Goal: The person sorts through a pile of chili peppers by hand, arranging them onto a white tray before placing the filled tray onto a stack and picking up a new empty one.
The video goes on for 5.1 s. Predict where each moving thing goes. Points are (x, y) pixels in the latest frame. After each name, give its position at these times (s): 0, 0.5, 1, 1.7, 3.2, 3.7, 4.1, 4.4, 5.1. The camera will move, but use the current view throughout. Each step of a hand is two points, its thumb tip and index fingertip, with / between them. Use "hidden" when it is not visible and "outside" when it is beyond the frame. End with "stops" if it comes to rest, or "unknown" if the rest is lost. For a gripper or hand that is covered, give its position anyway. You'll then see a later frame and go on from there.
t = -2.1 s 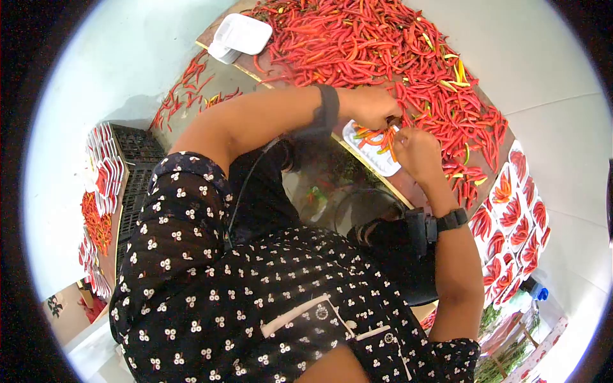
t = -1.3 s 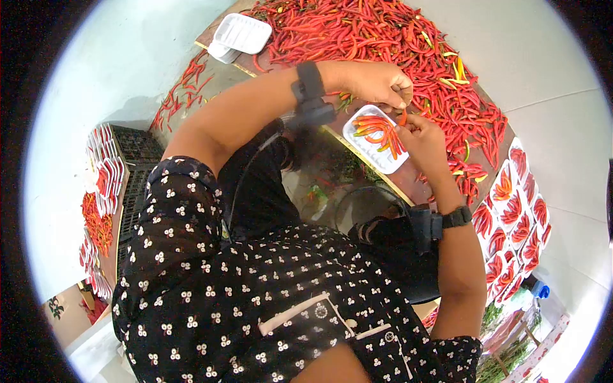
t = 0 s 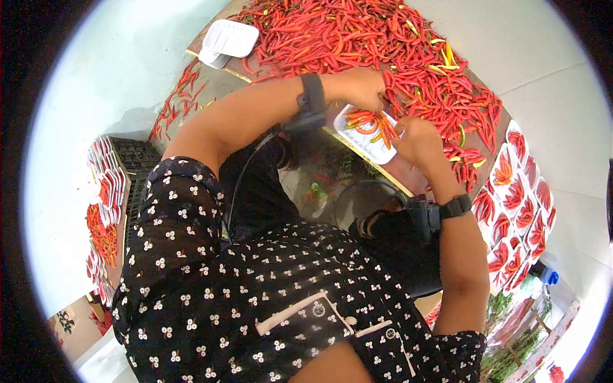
left hand: (377, 111)/(370, 104) (369, 111)/(363, 105) (370, 112)/(365, 105) (376, 114)/(365, 105) (374, 112)/(374, 110) (365, 115)/(371, 112) (363, 119)/(372, 118) (365, 121)/(374, 120) (375, 119)/(382, 114)
right hand: (397, 143)/(401, 135) (389, 135)/(397, 131) (390, 131)/(396, 131) (391, 129)/(399, 132) (378, 123)/(394, 130) (395, 138)/(400, 137) (395, 136)/(402, 137) (398, 134)/(403, 135) (381, 123)/(389, 139)

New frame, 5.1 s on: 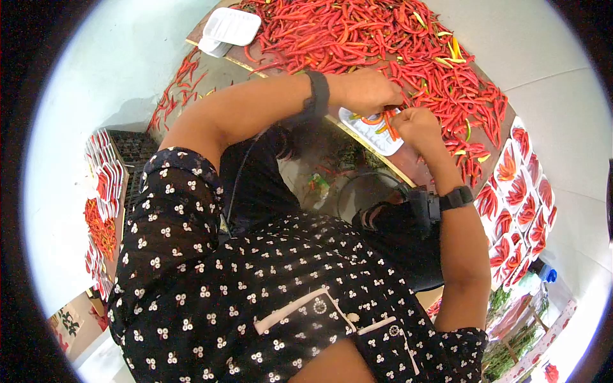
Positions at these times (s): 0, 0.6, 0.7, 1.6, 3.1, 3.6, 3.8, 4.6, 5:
left hand: (382, 110)/(388, 105) (374, 102)/(378, 97) (374, 103)/(378, 98) (379, 104)/(382, 98) (381, 106)/(385, 99) (382, 108)/(385, 100) (384, 110)/(385, 101) (354, 52)/(354, 48) (292, 31)/(292, 26)
right hand: (387, 114)/(395, 130) (391, 119)/(397, 126) (389, 119)/(396, 126) (392, 119)/(399, 123) (391, 119)/(401, 115) (391, 122)/(400, 116) (390, 121)/(400, 116) (400, 116)/(410, 115) (402, 114)/(411, 114)

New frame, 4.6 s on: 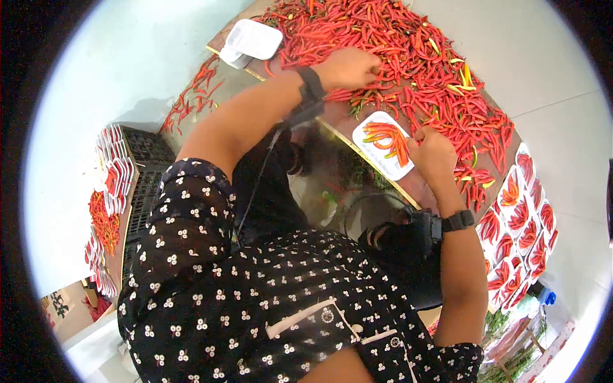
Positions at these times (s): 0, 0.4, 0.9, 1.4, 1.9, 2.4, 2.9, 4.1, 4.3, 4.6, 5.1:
red chili pepper: hidden hidden hidden hidden (376, 57) (406, 120) (398, 134) hidden hidden hidden hidden
left hand: (372, 76)/(371, 72) (312, 50)/(313, 45) (318, 53)/(315, 49) (342, 38)/(339, 37) (379, 56)/(379, 58) (402, 119)/(409, 118) (398, 127)/(391, 131) (377, 89)/(376, 83) (388, 115)/(385, 105) (382, 113)/(405, 91) (374, 110)/(380, 108)
right hand: (411, 141)/(421, 140) (413, 139)/(421, 140) (411, 139)/(420, 141) (414, 139)/(421, 139) (412, 136)/(418, 132) (410, 126)/(414, 120) (404, 133)/(406, 130) (452, 150)/(450, 152) (436, 148)/(442, 153) (429, 149)/(438, 154) (435, 142)/(435, 144)

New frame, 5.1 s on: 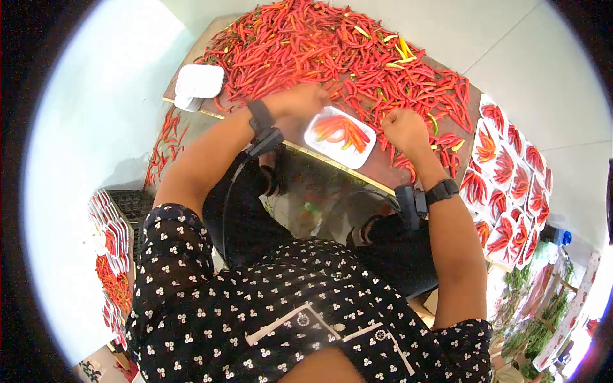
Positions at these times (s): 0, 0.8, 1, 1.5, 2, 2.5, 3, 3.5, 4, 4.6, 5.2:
white tray of orange and red chilies: (340, 137) (358, 126) (383, 115) (467, 103) (529, 164) (480, 198) (474, 195) stops
left hand: (319, 112)/(325, 109) (342, 96)/(344, 96) (352, 81)/(355, 82) (349, 117)/(343, 117) (340, 123)/(336, 122) (346, 124)/(338, 120) (347, 124)/(337, 120) (347, 123)/(338, 120) (345, 124)/(337, 120) (347, 124)/(338, 120) (341, 115)/(335, 111)
right hand: (385, 124)/(388, 125) (397, 128)/(390, 132) (418, 123)/(411, 128) (480, 130)/(479, 125) (535, 187)/(533, 189) (487, 223)/(484, 220) (478, 220)/(477, 217) (480, 219)/(478, 216) (480, 216)/(476, 213) (473, 214)/(473, 213) (536, 134)/(531, 126)

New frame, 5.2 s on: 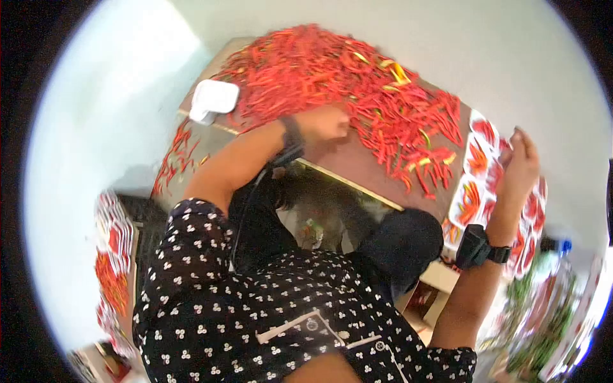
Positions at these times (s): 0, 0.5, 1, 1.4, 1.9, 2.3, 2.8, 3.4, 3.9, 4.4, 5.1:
empty white foam tray: (216, 96) (216, 96) (216, 96) (216, 96) (216, 96) (216, 96) (216, 96) (214, 96) (233, 81) (368, 149) (376, 150)
empty white foam tray: hidden hidden hidden hidden hidden hidden hidden hidden (222, 88) (342, 168) (351, 168)
left hand: (344, 134)/(339, 130) (303, 121)/(298, 116) (270, 87)/(267, 86) (301, 102)/(296, 97) (319, 133)/(317, 127) (325, 138)/(327, 132) (317, 136)/(319, 129) (221, 110)/(215, 106) (229, 91)/(233, 92) (350, 165)/(357, 161) (370, 161)/(372, 154)
right hand: (517, 135)/(513, 130) (322, 41)/(314, 39) (348, 159)/(350, 154) (326, 182)/(327, 177) (338, 176)/(339, 172) (383, 170)/(386, 164) (414, 159)/(418, 159) (393, 142)/(400, 141) (376, 143)/(382, 138) (387, 140)/(359, 134) (380, 146)/(380, 131)

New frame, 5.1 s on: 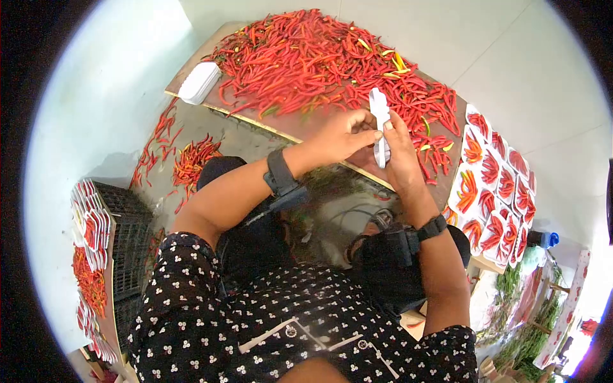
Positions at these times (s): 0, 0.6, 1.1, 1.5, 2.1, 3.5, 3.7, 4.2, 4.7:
empty white foam tray: (382, 127) (377, 127) (384, 128) (389, 124) (381, 126) (375, 136) (374, 134) stops
empty white foam tray: (377, 127) (370, 124) (368, 129) (366, 123) (192, 70) (203, 76) stops
left hand: (380, 135)/(380, 129) (376, 130)/(378, 128) (369, 132)/(375, 127) (355, 119)/(363, 117) (191, 86)/(189, 84) (380, 133)/(378, 135) (376, 128)/(376, 132) (370, 136)/(374, 130) (371, 144)/(378, 130)
right hand: (388, 123)/(385, 110) (381, 124)/(378, 113) (392, 120)/(378, 110) (402, 116)/(380, 110) (400, 119)/(382, 119) (380, 133)/(377, 124) (381, 130)/(373, 120) (376, 127)/(375, 119) (373, 134)/(381, 120)

